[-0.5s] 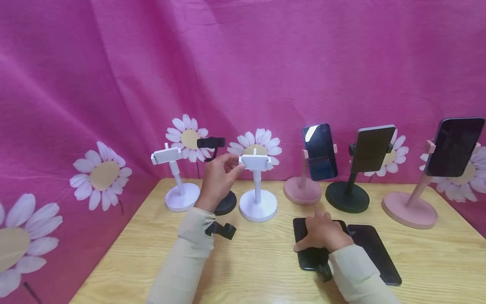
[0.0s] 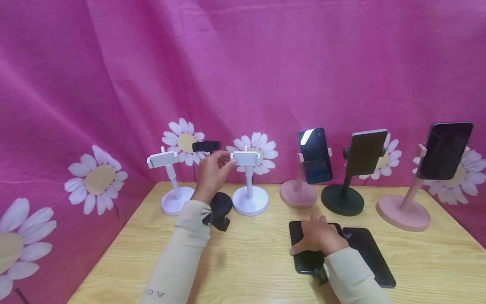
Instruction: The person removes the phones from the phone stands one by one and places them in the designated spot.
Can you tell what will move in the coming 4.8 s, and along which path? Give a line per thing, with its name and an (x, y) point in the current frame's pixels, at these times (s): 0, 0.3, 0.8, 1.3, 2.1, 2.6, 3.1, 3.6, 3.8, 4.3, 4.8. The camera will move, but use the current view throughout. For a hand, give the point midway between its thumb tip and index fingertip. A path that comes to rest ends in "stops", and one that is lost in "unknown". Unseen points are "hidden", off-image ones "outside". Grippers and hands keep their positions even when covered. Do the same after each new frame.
pink phone stand: (300, 179) (300, 179) (300, 179) (303, 178) (302, 180) (290, 188) (268, 222) (259, 227) stops
blue-edged smartphone: (315, 155) (315, 155) (315, 155) (315, 155) (307, 157) (296, 166) (273, 197) (260, 206) stops
left hand: (237, 158) (237, 156) (268, 156) (301, 156) (296, 157) (284, 164) (262, 195) (250, 204) (248, 204) stops
right hand: (298, 237) (298, 236) (321, 178) (325, 160) (318, 160) (305, 169) (281, 201) (269, 209) (267, 208) (250, 177) (244, 177)

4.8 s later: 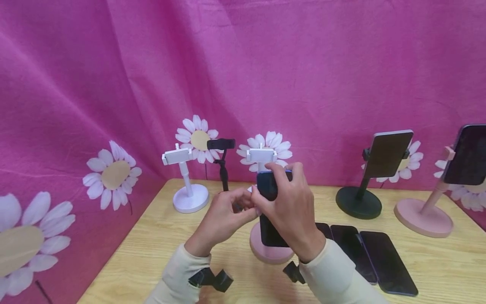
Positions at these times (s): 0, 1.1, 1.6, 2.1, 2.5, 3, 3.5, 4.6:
pink phone stand: (273, 229) (273, 229) (275, 228) (275, 226) (276, 226) (276, 226) (276, 226) (280, 216)
blue-edged smartphone: (276, 209) (278, 218) (271, 224) (331, 242) (397, 289) outside outside outside
left hand: (262, 204) (262, 205) (261, 205) (265, 205) (265, 205) (265, 205) (266, 205) (276, 191)
right hand: (262, 176) (260, 187) (260, 199) (315, 210) (366, 250) (383, 284) (390, 290) (396, 300)

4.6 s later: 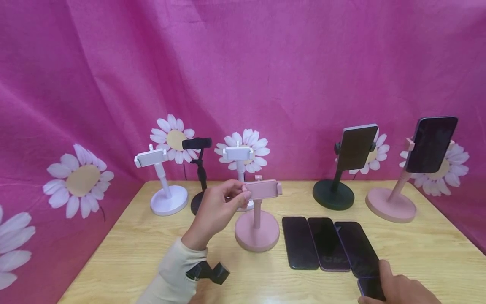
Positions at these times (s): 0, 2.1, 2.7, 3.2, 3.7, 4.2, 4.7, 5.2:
pink phone stand: (257, 213) (287, 176) stops
dark green phone stand: (337, 177) (337, 177) (337, 177) (342, 178) (346, 177) (340, 185) (288, 216) (255, 237)
silver-edged smartphone: (357, 148) (357, 148) (357, 148) (358, 149) (361, 150) (361, 147) (303, 174) (257, 206)
left hand: (252, 189) (288, 150) (343, 148) (342, 149) (344, 150) (341, 150) (289, 173) (252, 203)
right hand: (367, 284) (368, 271) (364, 157) (360, 150) (366, 152) (367, 152) (315, 178) (272, 205)

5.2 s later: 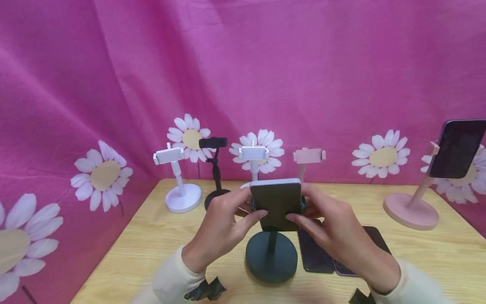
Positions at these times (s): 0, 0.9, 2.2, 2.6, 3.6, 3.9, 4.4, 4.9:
silver-edged smartphone: (277, 205) (273, 212) (272, 214) (272, 214) (274, 219) (270, 221) (298, 234) (355, 274)
left hand: (270, 203) (262, 203) (254, 206) (252, 208) (252, 208) (253, 207) (257, 210) (257, 211)
right hand: (290, 206) (286, 207) (258, 176) (259, 175) (256, 181) (252, 182) (274, 196) (324, 230)

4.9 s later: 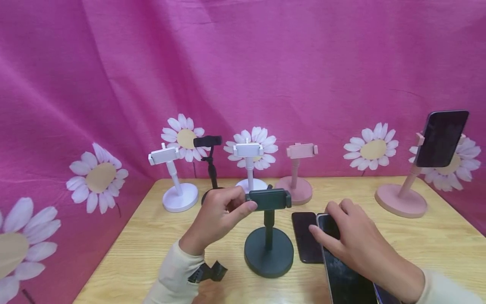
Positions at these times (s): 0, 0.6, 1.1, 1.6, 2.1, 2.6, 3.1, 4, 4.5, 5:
dark green phone stand: (269, 227) (269, 226) (269, 226) (269, 227) (263, 226) (225, 218) (203, 208) (202, 207) stops
silver-edged smartphone: (345, 262) (353, 287) (355, 296) (354, 286) stops
left hand: (252, 206) (252, 206) (252, 206) (258, 205) (251, 201) (207, 193) (182, 182) (197, 162) (393, 157) (407, 135)
right hand: (316, 222) (326, 264) (337, 282) unknown

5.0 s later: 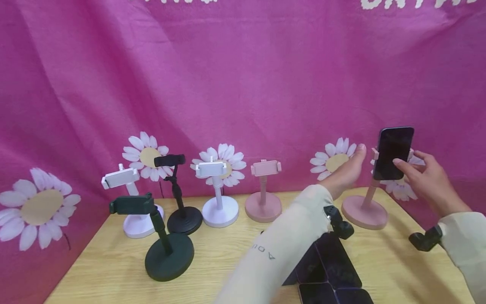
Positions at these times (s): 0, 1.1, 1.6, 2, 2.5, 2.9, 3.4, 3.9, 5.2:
pink phone stand: (371, 193) (368, 189) (340, 211) (282, 240) (223, 272) (211, 282) (212, 280) (213, 281) (211, 285)
teal-edged smartphone: (393, 154) (387, 148) (361, 154) (293, 184) (225, 224) (205, 242) (203, 243) (201, 244) (188, 267)
left hand: (363, 149) (363, 139) (328, 144) (278, 183) (219, 220) (201, 240) (198, 242) stops
right hand: (401, 158) (391, 147) (371, 155) (310, 183) (247, 221) (229, 239) (207, 219) (191, 216) (187, 239)

